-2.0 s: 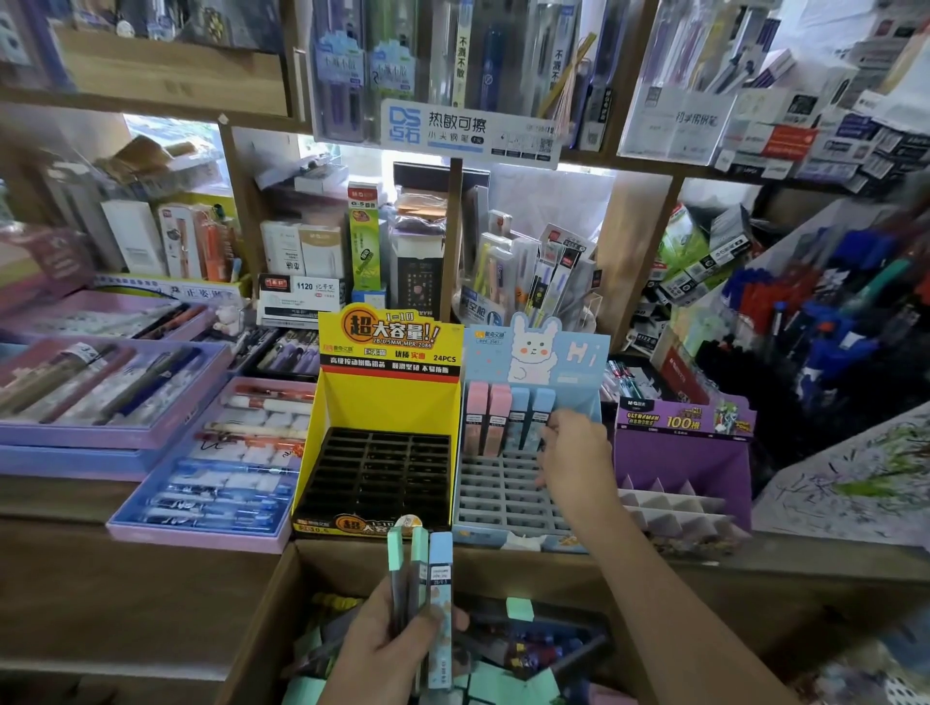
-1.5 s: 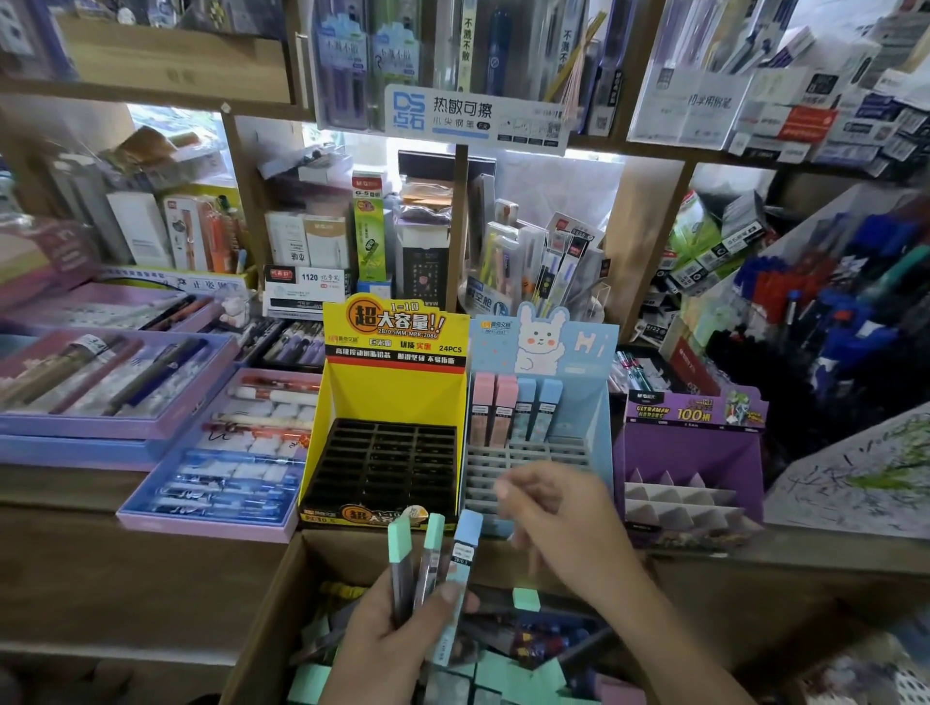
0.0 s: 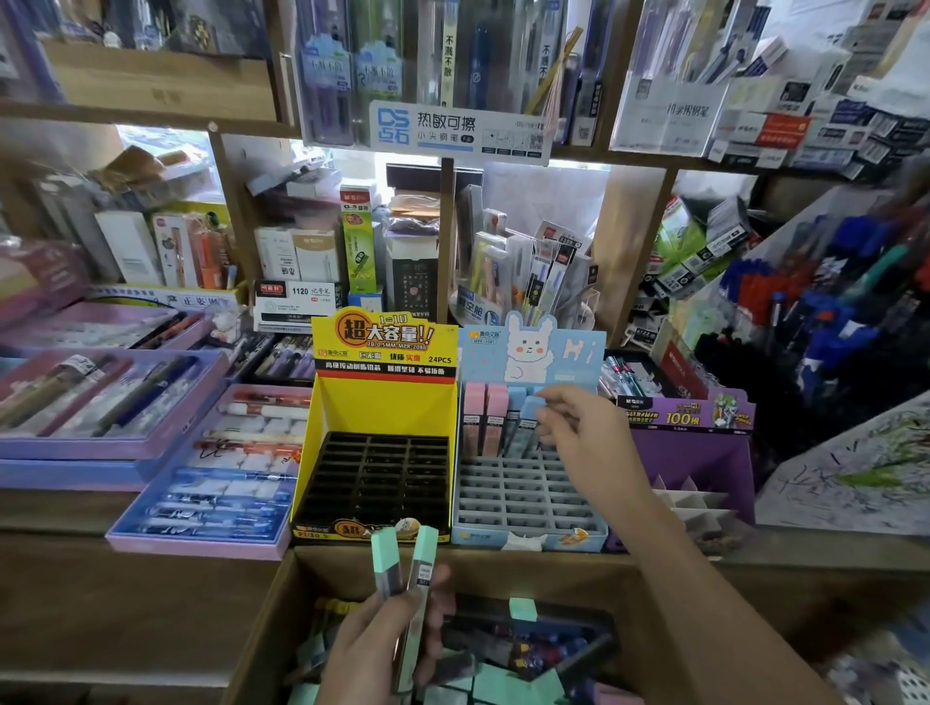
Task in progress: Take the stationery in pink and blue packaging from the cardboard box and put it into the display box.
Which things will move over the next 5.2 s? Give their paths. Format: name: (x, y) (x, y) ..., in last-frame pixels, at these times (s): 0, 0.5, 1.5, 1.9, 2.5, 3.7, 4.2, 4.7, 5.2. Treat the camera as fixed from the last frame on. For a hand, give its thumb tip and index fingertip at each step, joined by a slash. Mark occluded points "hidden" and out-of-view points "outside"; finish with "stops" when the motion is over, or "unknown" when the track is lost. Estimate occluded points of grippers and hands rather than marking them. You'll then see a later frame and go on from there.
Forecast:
green pencil lead case: (416, 603) (428, 599) (463, 548) (553, 428) (542, 428) (533, 427) (564, 416) (551, 421) (558, 421)
green pencil lead case: (388, 581) (387, 581) (382, 583) (383, 579) (390, 580) (398, 578) (404, 577) (402, 579) (412, 579)
left hand: (426, 586)/(459, 580) (438, 581)/(455, 584) (424, 575)/(453, 581) (417, 569)/(426, 566) (414, 574)/(434, 569) (414, 573)/(439, 569) (419, 578)/(447, 575) (418, 579)/(446, 576) (424, 562)/(445, 566)
right hand: (544, 409)/(535, 395) (532, 412)/(529, 403) (486, 500)/(486, 486) (566, 406)/(567, 397) (559, 405)/(545, 393) (569, 414)/(538, 397) (602, 412)/(574, 391) (580, 413)/(557, 391) (544, 535)/(535, 529)

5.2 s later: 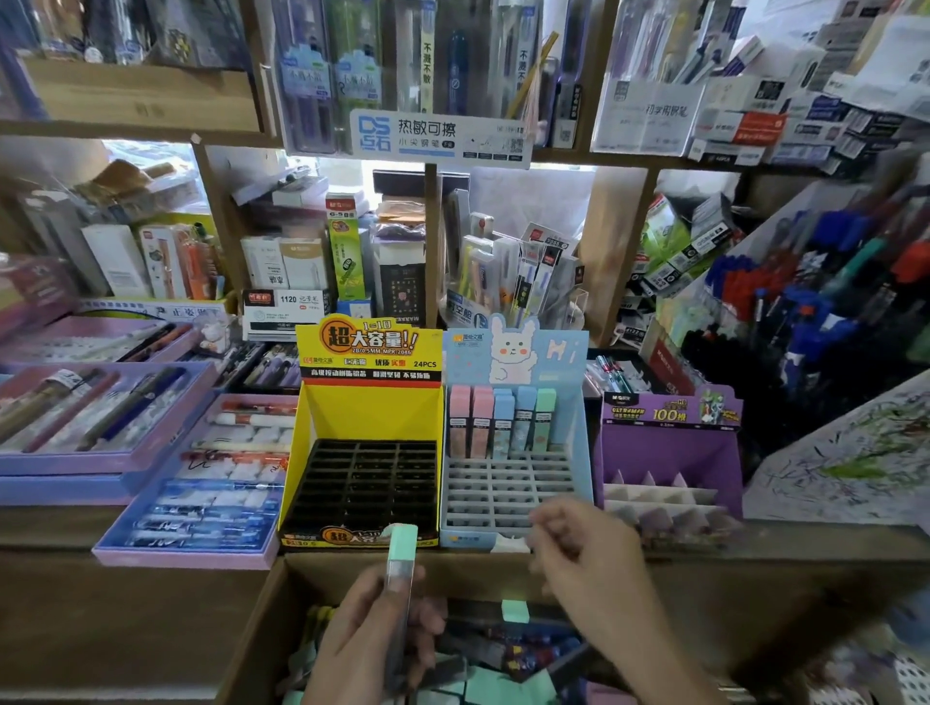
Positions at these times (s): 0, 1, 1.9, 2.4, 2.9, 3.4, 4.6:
green pencil lead case: (398, 584) (552, 423) (562, 399) (552, 400) (559, 409) (559, 420) (565, 421)
left hand: (410, 566)/(431, 570) (555, 423)/(543, 427) (571, 409)/(564, 401) (576, 406)/(555, 399) (560, 405)/(562, 397) (556, 414)/(556, 408) (551, 400)/(557, 386)
right hand: (531, 536)/(520, 531) (527, 623)/(528, 616) stops

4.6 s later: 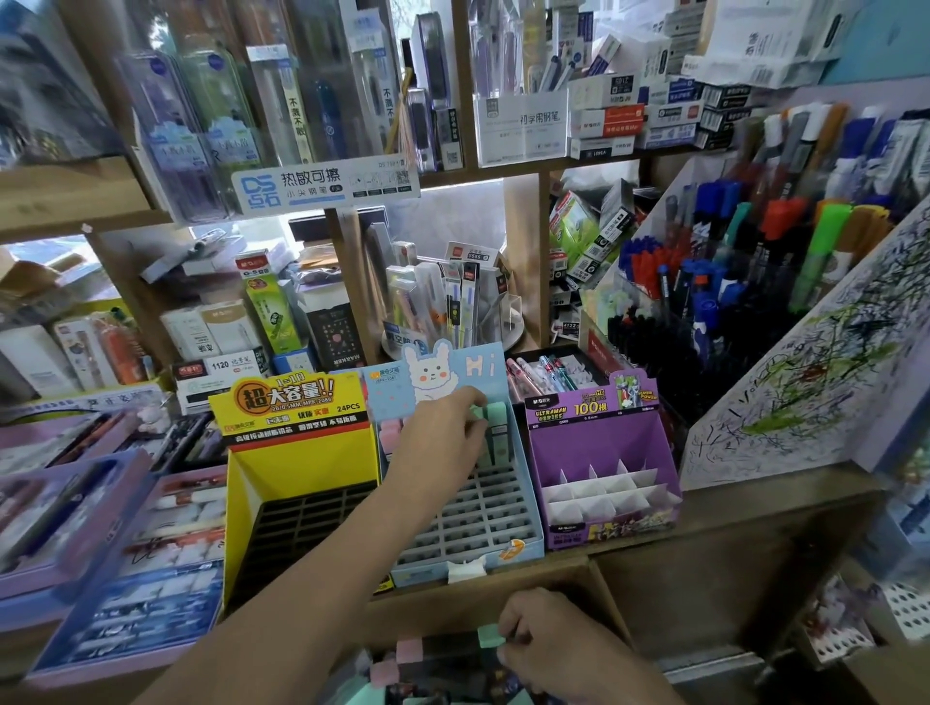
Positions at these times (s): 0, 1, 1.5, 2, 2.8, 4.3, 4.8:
blue pencil lead case: hidden hidden hidden hidden (393, 683) (442, 517) (446, 453)
pink pencil lead case: hidden outside outside outside outside (372, 686) (367, 683)
blue pencil lead case: hidden hidden hidden outside (388, 694) (338, 687) (335, 685)
left hand: (476, 417)/(482, 401) outside outside outside (418, 676)/(424, 659) (354, 640)/(357, 630) (350, 632)/(356, 618)
right hand: (493, 647)/(499, 637) outside outside outside outside/(391, 674) (454, 512)/(452, 514) (466, 438)/(463, 445)

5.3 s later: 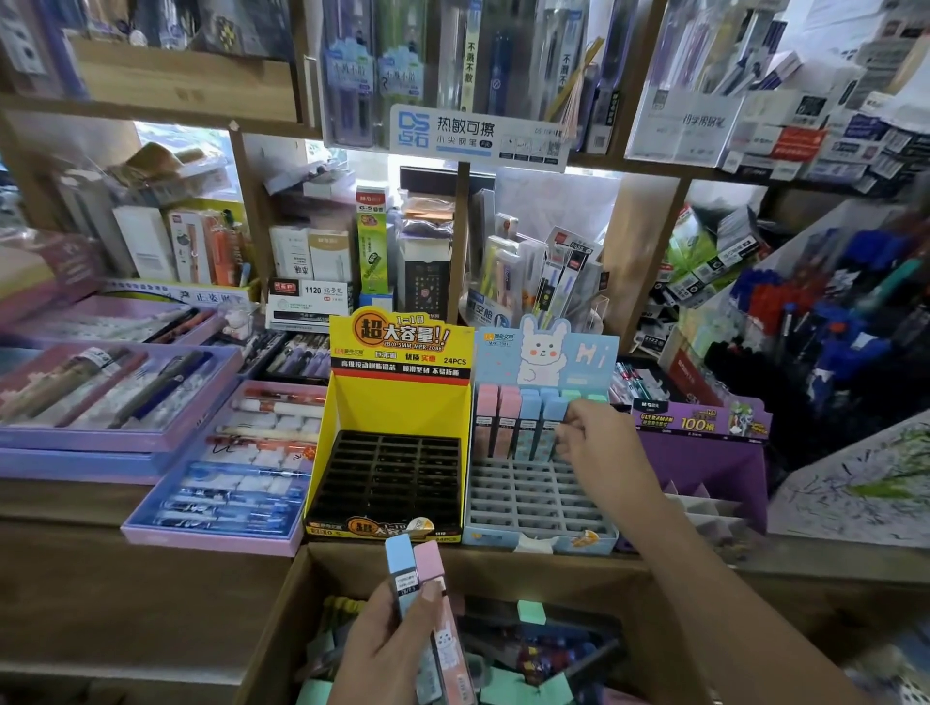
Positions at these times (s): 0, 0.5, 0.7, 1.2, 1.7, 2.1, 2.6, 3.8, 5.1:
pink pencil lead case: (443, 622) (448, 625) (450, 625) (454, 620) (519, 436) (510, 433) (485, 434) stops
blue pencil lead case: (413, 615) (417, 616) (421, 613) (422, 616) (404, 613) (407, 613) (410, 615) (483, 480) (548, 440)
left hand: (428, 572)/(430, 556) (440, 580)/(444, 561) (448, 585)/(454, 567) (451, 590)/(468, 563) (416, 575)/(442, 606) (417, 581)/(440, 607) (420, 588)/(449, 610) (492, 478)/(487, 493) (547, 448)/(546, 453)
right hand: (578, 431)/(572, 445) (562, 435)/(562, 438) (517, 482)/(512, 491) (454, 559)/(455, 567) (532, 414)/(537, 400) (520, 417)/(514, 414) (494, 420)/(485, 414) (537, 633)/(542, 629) (550, 630)/(546, 614)

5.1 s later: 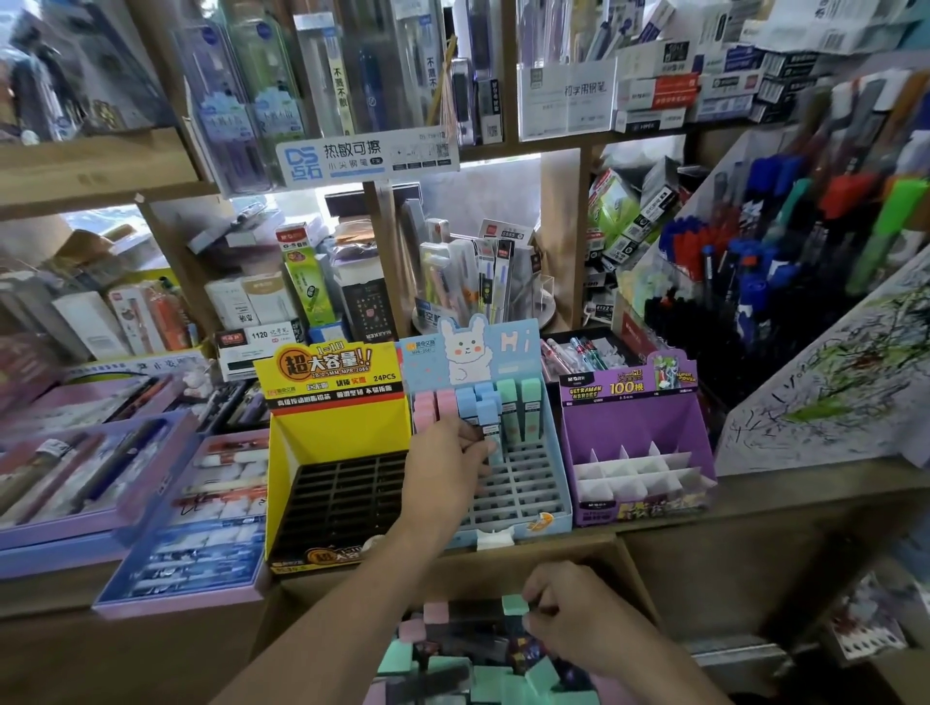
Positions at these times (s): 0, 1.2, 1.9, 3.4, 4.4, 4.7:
blue pencil lead case: (491, 433) (387, 472) stops
pink pencil lead case: hidden hidden outside (464, 500) (438, 481) (443, 438)
blue pencil lead case: hidden hidden outside (387, 627) stops
left hand: (490, 441)/(486, 447) outside/(385, 668) outside (393, 607)/(407, 598) stops
right hand: (525, 617)/(521, 602) outside/(420, 664) outside/(436, 699) (461, 511)/(459, 469) (447, 437)/(442, 435) (456, 406)/(444, 389)

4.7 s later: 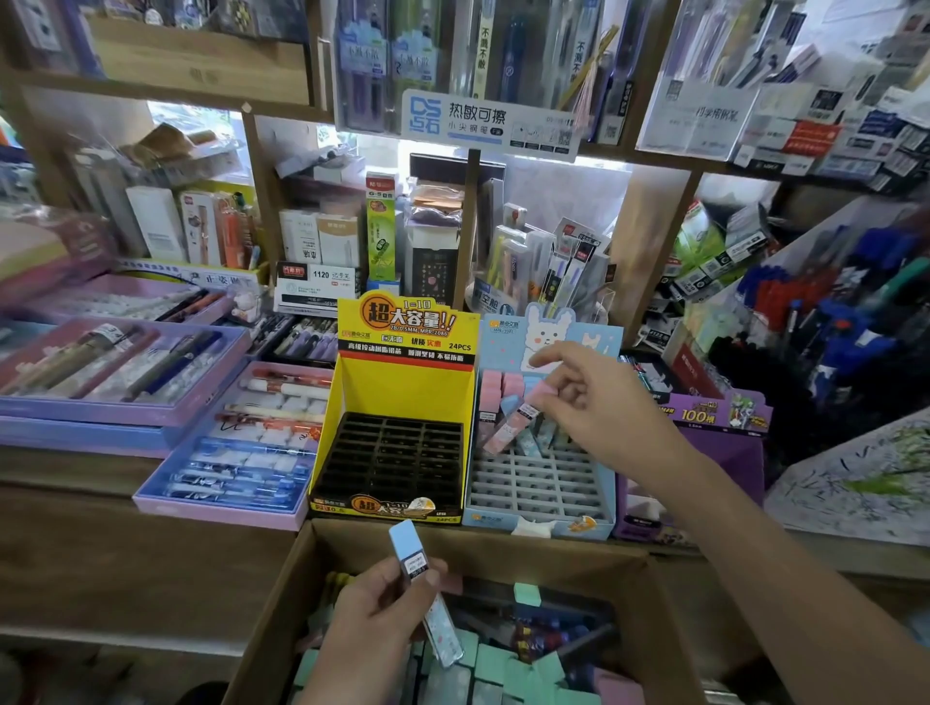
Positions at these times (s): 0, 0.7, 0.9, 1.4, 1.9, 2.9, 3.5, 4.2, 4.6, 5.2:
blue pencil lead case: (526, 436) (526, 436) (526, 436) (526, 436) (526, 436) (526, 436) (558, 428) stops
blue pencil lead case: (426, 593) (423, 593) (422, 592) (423, 593) (431, 593) (430, 595) (437, 578) (525, 424) (539, 421) (536, 424)
left hand: (436, 572)/(453, 571) (435, 572)/(452, 569) (434, 574)/(451, 573) (436, 577)/(454, 576) (439, 578)/(435, 589) (438, 582)/(428, 592) (438, 576)/(435, 583) (521, 420)/(531, 415) (539, 418)/(530, 417) (531, 418)/(519, 409)
right hand: (536, 393)/(529, 374) (521, 389)/(506, 388) (524, 393)/(511, 387) (535, 400)/(527, 388) (527, 394)/(527, 387) (523, 386)/(522, 383) (537, 410)/(532, 409) (540, 604)/(544, 607) stops

